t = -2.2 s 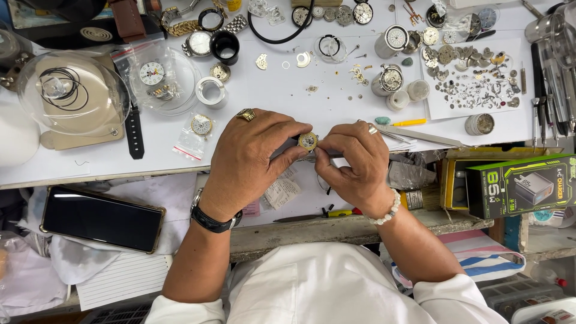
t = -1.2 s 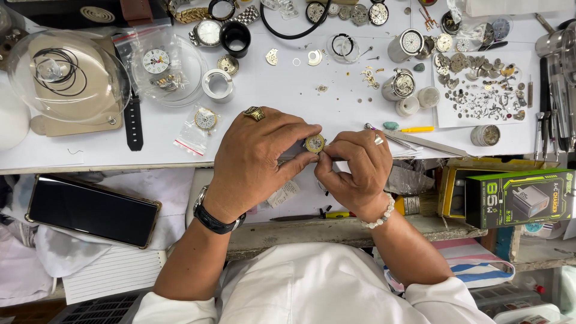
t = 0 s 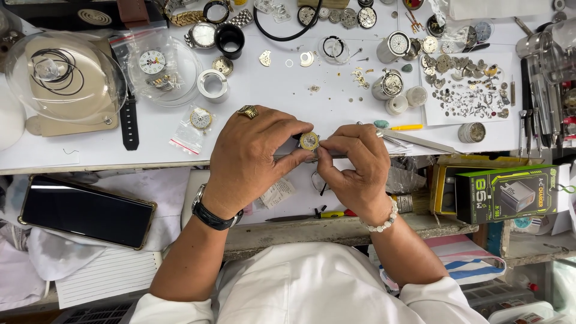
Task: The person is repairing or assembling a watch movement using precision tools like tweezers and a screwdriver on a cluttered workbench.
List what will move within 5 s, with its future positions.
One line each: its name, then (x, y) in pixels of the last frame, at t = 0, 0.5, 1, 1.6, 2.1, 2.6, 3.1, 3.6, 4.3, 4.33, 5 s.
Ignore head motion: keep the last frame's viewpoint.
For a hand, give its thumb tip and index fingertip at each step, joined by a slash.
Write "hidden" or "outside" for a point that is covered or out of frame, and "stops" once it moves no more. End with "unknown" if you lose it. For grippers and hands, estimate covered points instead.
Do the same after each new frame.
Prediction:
left hand: (313, 152)/(306, 129) (314, 153)/(306, 130) (316, 151)/(304, 131) (320, 152)/(307, 130) (293, 140)/(299, 128) (301, 136)/(295, 138) (307, 160)/(298, 122) (314, 152)/(313, 117) (312, 151)/(311, 114) (312, 151)/(311, 114) (296, 147)/(300, 122)
right hand: (323, 146)/(324, 147) (324, 146)/(324, 146) (323, 145)/(325, 147) (324, 142)/(325, 141) (323, 142)/(327, 140) (328, 139)/(328, 136) (331, 136)/(329, 138) (330, 137)/(326, 137) (326, 139)/(325, 135) (327, 139)/(325, 135) (309, 152)/(327, 103)

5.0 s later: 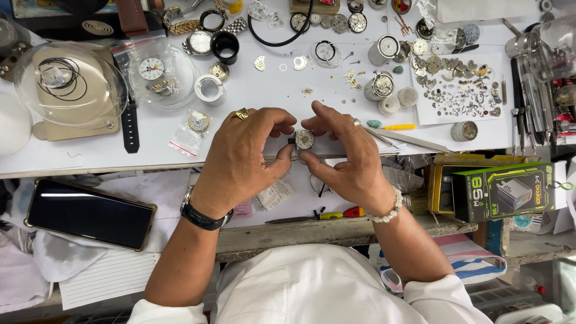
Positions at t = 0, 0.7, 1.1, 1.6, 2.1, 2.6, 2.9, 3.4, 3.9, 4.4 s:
left hand: (291, 148)/(293, 123) (290, 143)/(288, 127) (289, 142)/(288, 128) (291, 140)/(290, 130) (293, 138)/(297, 135) stops
right hand: (303, 153)/(317, 104) (300, 150)/(304, 110) (299, 150)/(303, 109) (302, 150)/(309, 110) (304, 147)/(314, 109) (305, 148)/(309, 113) (305, 148)/(306, 115) (303, 149)/(308, 112) stops

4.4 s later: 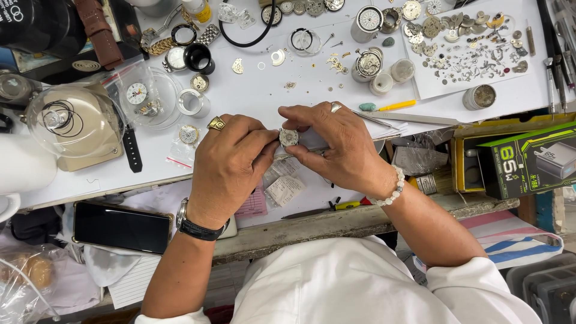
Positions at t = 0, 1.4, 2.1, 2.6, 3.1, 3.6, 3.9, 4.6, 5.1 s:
round watch movement: (288, 137) (290, 137) (286, 142) (282, 149) (283, 143) (288, 137) (288, 131) (280, 129) (278, 128)
metal movement holder with black knob: (281, 138) (281, 139) (277, 143) (274, 150) (275, 144) (281, 139) (280, 133) (273, 130) (271, 130)
green rubber air blower: hidden (371, 170) (388, 189) (326, 125) (344, 127) (374, 195) (362, 186) stops
steel tweezers: (414, 118) (414, 118) (414, 118) (414, 118) (414, 118) (414, 118) (405, 118) (484, 124) (321, 142)
left hand: (272, 137)/(274, 136) (295, 148)/(271, 109) (295, 148)/(267, 103) (299, 157)/(261, 101) (301, 151)/(258, 99) (304, 155)/(256, 82) (294, 147)/(271, 78) (287, 144)/(264, 86) (287, 141)/(260, 90)
right hand: (287, 147)/(282, 111) (362, 194)/(384, 172) (387, 212)/(392, 175) (322, 155)/(290, 119) (375, 106)/(307, 125) (349, 201)/(360, 186) (435, 130)/(431, 120) (448, 119)/(464, 107) (311, 132)/(305, 127)

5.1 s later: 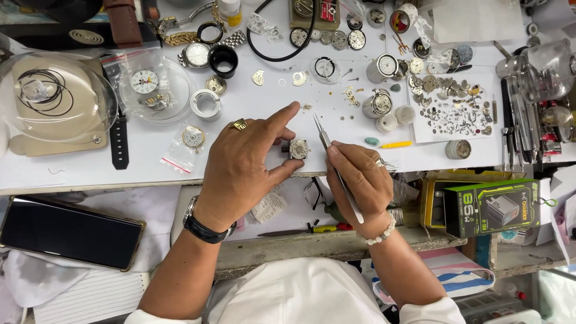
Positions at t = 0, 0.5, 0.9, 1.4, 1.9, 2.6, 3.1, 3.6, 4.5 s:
steel tweezers: (337, 168) (331, 161) (348, 176) (407, 170) (405, 167) (404, 170) (414, 170) (361, 209) (354, 217)
tiny watch balance wheel part: (307, 107) (307, 107) (320, 113) (351, 131) (348, 131) (345, 132) (341, 130) (313, 146) (302, 153)
left hand: (300, 161)/(295, 109) (299, 161)/(295, 111) (299, 162)/(294, 110) (299, 163)/(298, 113) (297, 162)/(297, 111) (312, 160)/(294, 107) (311, 161)/(297, 108) (305, 160)/(294, 105) (299, 166)/(291, 110)
right hand: (330, 158)/(330, 153) (328, 152)/(325, 147) (342, 164)/(342, 160) (398, 167)/(398, 159) (395, 166)/(395, 158) (394, 167)/(392, 159) (395, 163)/(392, 158) (352, 190)/(350, 193) (340, 192)/(336, 194)

